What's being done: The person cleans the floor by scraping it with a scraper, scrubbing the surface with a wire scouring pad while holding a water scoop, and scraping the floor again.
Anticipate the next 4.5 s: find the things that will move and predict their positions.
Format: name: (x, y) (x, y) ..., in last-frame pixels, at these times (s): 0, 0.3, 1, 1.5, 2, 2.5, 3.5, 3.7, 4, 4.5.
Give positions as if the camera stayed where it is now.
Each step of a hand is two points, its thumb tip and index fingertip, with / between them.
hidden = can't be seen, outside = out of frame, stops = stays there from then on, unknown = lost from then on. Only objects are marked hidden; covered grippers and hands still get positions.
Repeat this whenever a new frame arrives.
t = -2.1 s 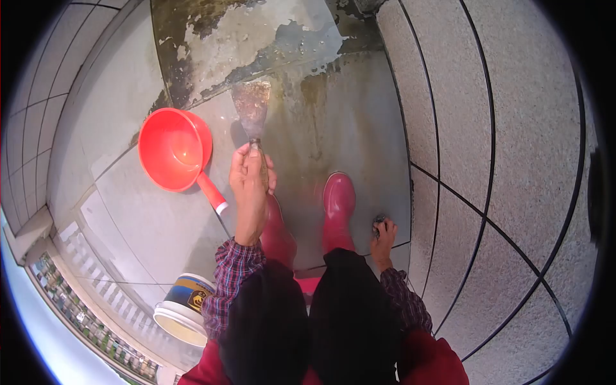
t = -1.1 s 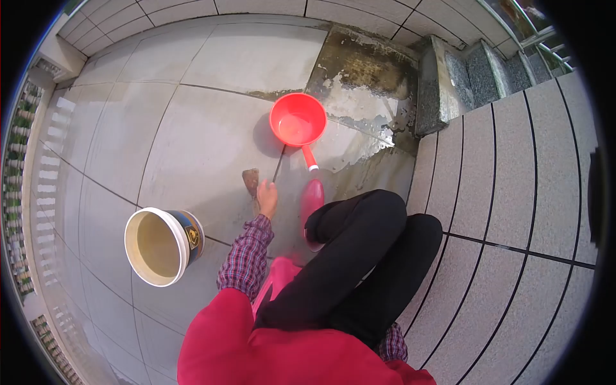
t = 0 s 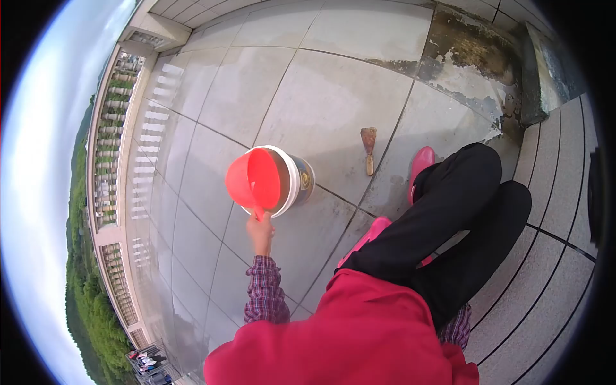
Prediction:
red plastic water scoop: (254, 180) (266, 181) (378, 97) (460, 118) (442, 104) (483, 69) (264, 170) (262, 184) (258, 165) (382, 69)
wire scouring pad: hidden hidden (464, 253) (465, 269) (452, 271) (459, 274) (449, 277) (452, 273) (449, 277) (465, 258)
left hand: (268, 211)/(266, 209) (273, 205)/(271, 208) (357, 130)/(357, 128) (424, 132)/(427, 129) (427, 116)/(426, 119) (479, 99)/(474, 89) (253, 193)/(254, 192) (256, 195)/(255, 196) (250, 192)/(251, 198) (373, 101)/(373, 99)
right hand: (407, 229)/(411, 227) (437, 231)/(441, 231) (461, 249)/(465, 250) (465, 264)/(467, 266) (451, 265)/(453, 266) (459, 269)/(461, 271) (449, 272)/(450, 273) (452, 269)/(453, 271) (449, 272)/(452, 275) (459, 253)/(465, 254)

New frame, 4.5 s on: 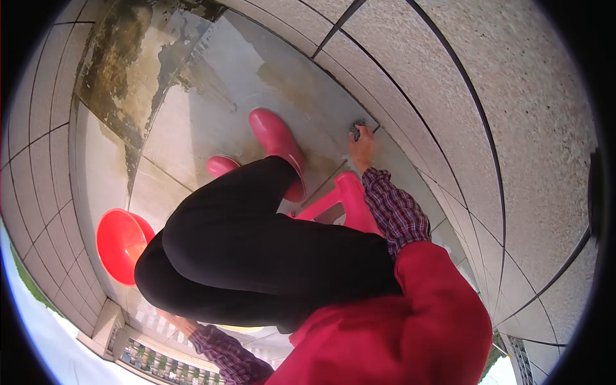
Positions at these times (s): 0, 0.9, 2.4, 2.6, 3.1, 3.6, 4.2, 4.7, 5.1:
red plastic water scoop: (125, 246) (122, 88) (121, 84) (111, 99) (108, 119) (109, 120) (108, 135) (115, 124) (113, 123)
wire scouring pad: (357, 129) (329, 133) (286, 97) (302, 121) (223, 106) (224, 111) (176, 72) (185, 88) (226, 108)
left hand: (153, 286)/(152, 279) (92, 169)/(108, 159) (93, 153)/(111, 149) (92, 165)/(106, 160) (92, 179)/(106, 173) (91, 181)/(108, 173) (94, 192)/(108, 185) (94, 184)/(109, 176) (91, 184)/(107, 179)
right hand: (348, 138)/(352, 128) (336, 145)/(331, 141) (300, 106)/(290, 101) (312, 122)/(302, 121) (233, 97)/(224, 97) (232, 98)/(225, 100) (188, 81)/(184, 82) (198, 89)/(193, 90) (237, 100)/(230, 101)

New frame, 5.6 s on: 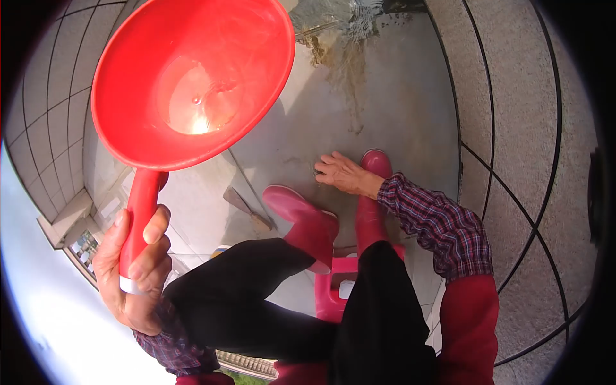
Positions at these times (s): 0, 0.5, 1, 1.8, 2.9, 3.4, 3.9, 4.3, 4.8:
red plastic water scoop: (193, 81) (160, 103) (182, 111) (177, 91) (164, 87) (160, 83) (172, 73) (219, 68) (257, 25)
wire scouring pad: (349, 125) (347, 124) (345, 123) (382, 17) (303, 69) (284, 70) (287, 54) (417, 19) (405, 2)
left hand: (118, 209)/(152, 182) (115, 215)/(142, 190) (133, 215)/(155, 198) (125, 211)/(149, 191) (118, 208)/(143, 187) (114, 210)/(140, 185) (119, 199)/(148, 174) (156, 193)/(180, 168) (168, 205)/(196, 162)
right hand: (332, 168)/(324, 168) (314, 161)/(307, 162) (367, 128)/(359, 128) (369, 35)/(375, 26) (315, 80)/(311, 74) (297, 75)/(295, 72) (291, 71)/(288, 66) (404, 32)/(405, 24) (404, 15)/(403, 7)

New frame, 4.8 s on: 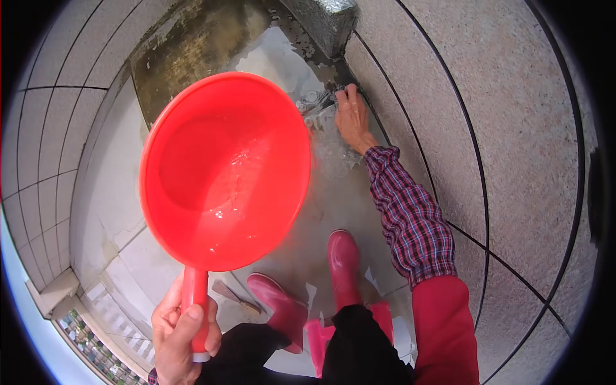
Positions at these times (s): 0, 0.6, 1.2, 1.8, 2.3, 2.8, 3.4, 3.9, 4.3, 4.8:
red plastic water scoop: (226, 174) (188, 185) (193, 186) (203, 186) (218, 180) (218, 183) (217, 186) (221, 175) (266, 123) (260, 154)
wire scouring pad: (340, 93) (354, 88) (338, 62) (337, 61) (349, 39) (343, 44) (316, 97) (299, 107) (339, 91) (339, 65)
left hand: (193, 301)/(200, 271) (160, 296)/(172, 269) (161, 290)/(174, 267) (171, 289)/(182, 266) (184, 281)/(196, 260) unknown
right hand: (340, 106)/(338, 99) (356, 106)/(352, 97) (343, 82)/(338, 73) (336, 77)/(334, 72) (346, 54)/(346, 37) (340, 65)/(336, 46) (325, 111)/(321, 95) (314, 116)/(304, 104) (340, 114)/(336, 94) (341, 84)/(336, 73)

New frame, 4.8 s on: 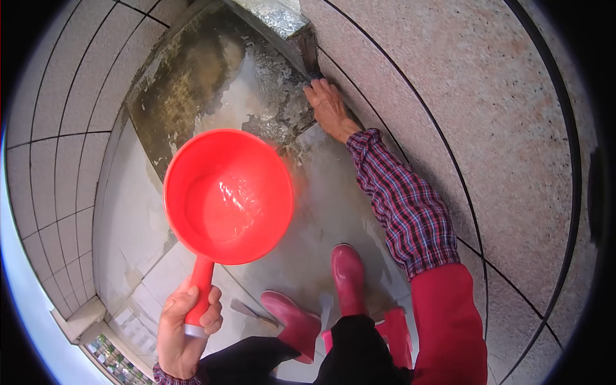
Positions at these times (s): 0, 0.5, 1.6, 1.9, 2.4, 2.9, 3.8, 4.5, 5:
red plastic water scoop: (229, 198) (196, 221) (166, 238) (145, 248) (138, 251) (137, 256) (141, 255) (145, 253) (147, 248)
wire scouring pad: (314, 83) (283, 175) (242, 159) (223, 175) (283, 155) (279, 105) (218, 173) (290, 102) (232, 133)
left hand: (195, 284)/(210, 273) (168, 312)/(188, 295) (145, 324)/(165, 306) (137, 334)/(152, 316) (132, 338)/(146, 320) (132, 335)/(148, 317) (134, 335)/(146, 318) (133, 330)/(151, 314) unknown
right hand: (319, 102)/(312, 91) (300, 180)/(287, 169) (259, 164)/(247, 154) (231, 192)/(224, 185) (286, 169)/(278, 156) (277, 125)/(276, 113) (231, 176)/(223, 174) (284, 115)/(277, 105) (239, 144)/(232, 141)

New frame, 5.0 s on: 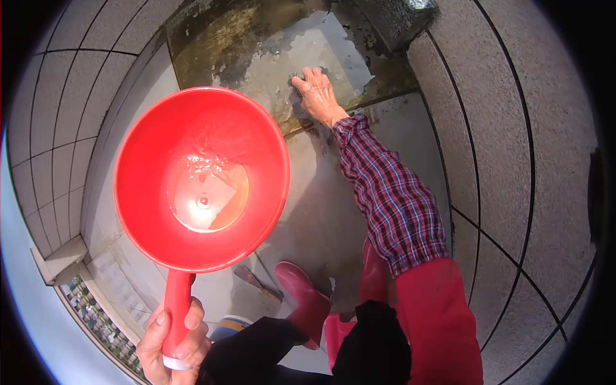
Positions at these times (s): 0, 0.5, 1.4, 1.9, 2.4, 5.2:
wire scouring pad: (301, 79) (270, 133) (388, 97) (399, 105) (337, 91) (303, 103)
right hand: (306, 93)/(299, 88) (287, 138)/(280, 134) (377, 110)/(378, 98) (395, 123)/(392, 108) (346, 106)/(342, 101) (312, 116)/(306, 114)

